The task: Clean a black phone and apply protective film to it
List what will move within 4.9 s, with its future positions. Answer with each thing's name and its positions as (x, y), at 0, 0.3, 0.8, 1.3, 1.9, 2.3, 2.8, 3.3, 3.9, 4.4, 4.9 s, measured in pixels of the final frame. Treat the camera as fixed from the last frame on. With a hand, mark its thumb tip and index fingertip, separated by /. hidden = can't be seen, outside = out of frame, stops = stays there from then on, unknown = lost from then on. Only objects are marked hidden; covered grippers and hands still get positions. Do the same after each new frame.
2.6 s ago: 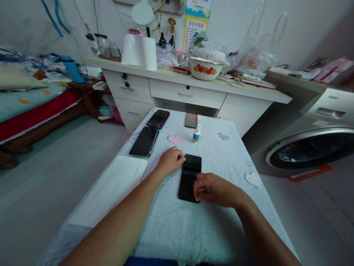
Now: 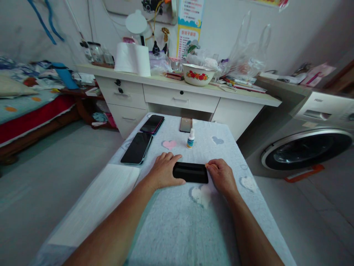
small orange cleaning cloth: hidden hidden (205, 174) (204, 173) (202, 168) (203, 185) (203, 167) (198, 165) (196, 168) (195, 171) (204, 173)
left hand: (183, 183)/(183, 158) (179, 187)/(179, 158) (173, 183)/(174, 164) (173, 183)/(174, 165) (174, 183)/(174, 165) (174, 182)/(175, 164) (175, 181)/(176, 164) stops
right hand: (209, 165)/(208, 165) (206, 163)/(204, 162) (207, 175)/(205, 174) (206, 173)/(204, 173) (204, 169)/(201, 169) (205, 185)/(203, 186) (205, 167)/(203, 167) (200, 164)/(197, 165) (208, 163)/(205, 164) (198, 170)/(194, 172) (205, 173)/(204, 174)

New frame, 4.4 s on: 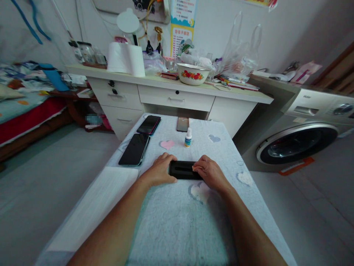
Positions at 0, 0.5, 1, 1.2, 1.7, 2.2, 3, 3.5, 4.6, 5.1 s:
small orange cleaning cloth: (194, 169) (202, 170) (199, 170) (198, 176) (204, 166) (202, 165) (200, 163) (193, 163) hidden hidden
left hand: (175, 181)/(178, 162) (175, 181)/(177, 163) (175, 181)/(177, 162) (175, 181)/(177, 163) (175, 181)/(177, 163) (175, 181)/(178, 163) (174, 181)/(178, 163) (175, 181)/(177, 156) (175, 182)/(174, 150) (172, 182)/(168, 148)
right hand: (196, 168)/(193, 170) (204, 171)/(202, 172) (201, 169)/(198, 171) (200, 174)/(197, 176) (206, 166)/(204, 167) (199, 163)/(197, 164) (202, 162)/(200, 163) (195, 161)/(193, 163) (176, 161)/(176, 163) (174, 160)/(173, 161)

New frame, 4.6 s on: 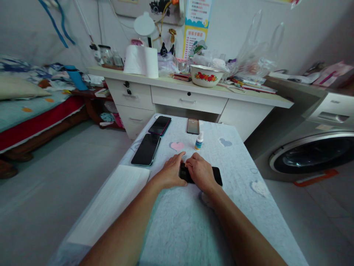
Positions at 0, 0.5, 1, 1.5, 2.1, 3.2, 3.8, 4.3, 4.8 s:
small orange cleaning cloth: hidden hidden hidden (185, 163) hidden (193, 167) (187, 169) (190, 169) (195, 177)
left hand: (186, 185)/(186, 153) (183, 186)/(179, 151) (181, 186)/(179, 152) (181, 184)/(182, 159) (181, 185)/(182, 164) stops
right hand: (187, 164)/(187, 167) (186, 163)/(185, 164) (182, 169)/(179, 170) (186, 162)/(185, 162) (184, 166)/(181, 166) (195, 166)/(193, 168) (188, 169)/(186, 170) (191, 168)/(190, 170) (196, 176)/(195, 180)

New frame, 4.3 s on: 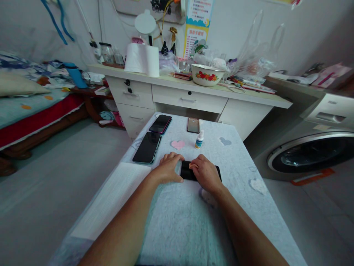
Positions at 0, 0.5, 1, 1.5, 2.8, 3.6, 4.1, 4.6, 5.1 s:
small orange cleaning cloth: (191, 166) (196, 174) (185, 176) (198, 178) (206, 168) (192, 174) (199, 169) (205, 164) (203, 165)
right hand: (192, 166)/(191, 167) (197, 174)/(196, 177) (188, 176)/(184, 177) (200, 178)/(197, 180) (208, 168)/(206, 170) (194, 173)/(192, 175) (213, 165)/(211, 166) (207, 164)/(205, 165) (205, 164)/(202, 166)

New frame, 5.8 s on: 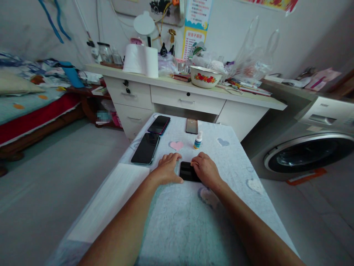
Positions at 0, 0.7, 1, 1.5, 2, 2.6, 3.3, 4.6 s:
small orange cleaning cloth: (192, 165) (181, 166) (181, 166) (181, 168) (183, 172) (187, 163) (183, 177) (196, 164)
right hand: (193, 163)/(192, 165) (182, 165)/(180, 167) (183, 161)/(181, 162) (183, 167)/(180, 170) (184, 172)/(181, 174) (189, 162)/(187, 163) (185, 177)/(182, 180) (197, 163)/(196, 165)

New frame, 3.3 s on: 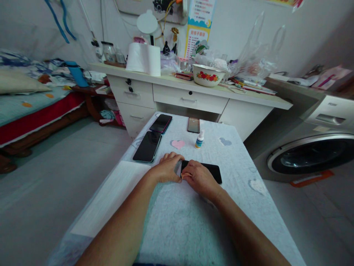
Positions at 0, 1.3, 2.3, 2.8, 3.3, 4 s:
small orange cleaning cloth: (184, 175) (197, 163) (195, 168) (201, 166) (190, 177) (217, 180)
right hand: (186, 176)/(183, 178) (199, 162)/(197, 164) (196, 167)/(195, 169) (202, 166)/(201, 168) (192, 178)/(189, 179) (219, 181)/(215, 183)

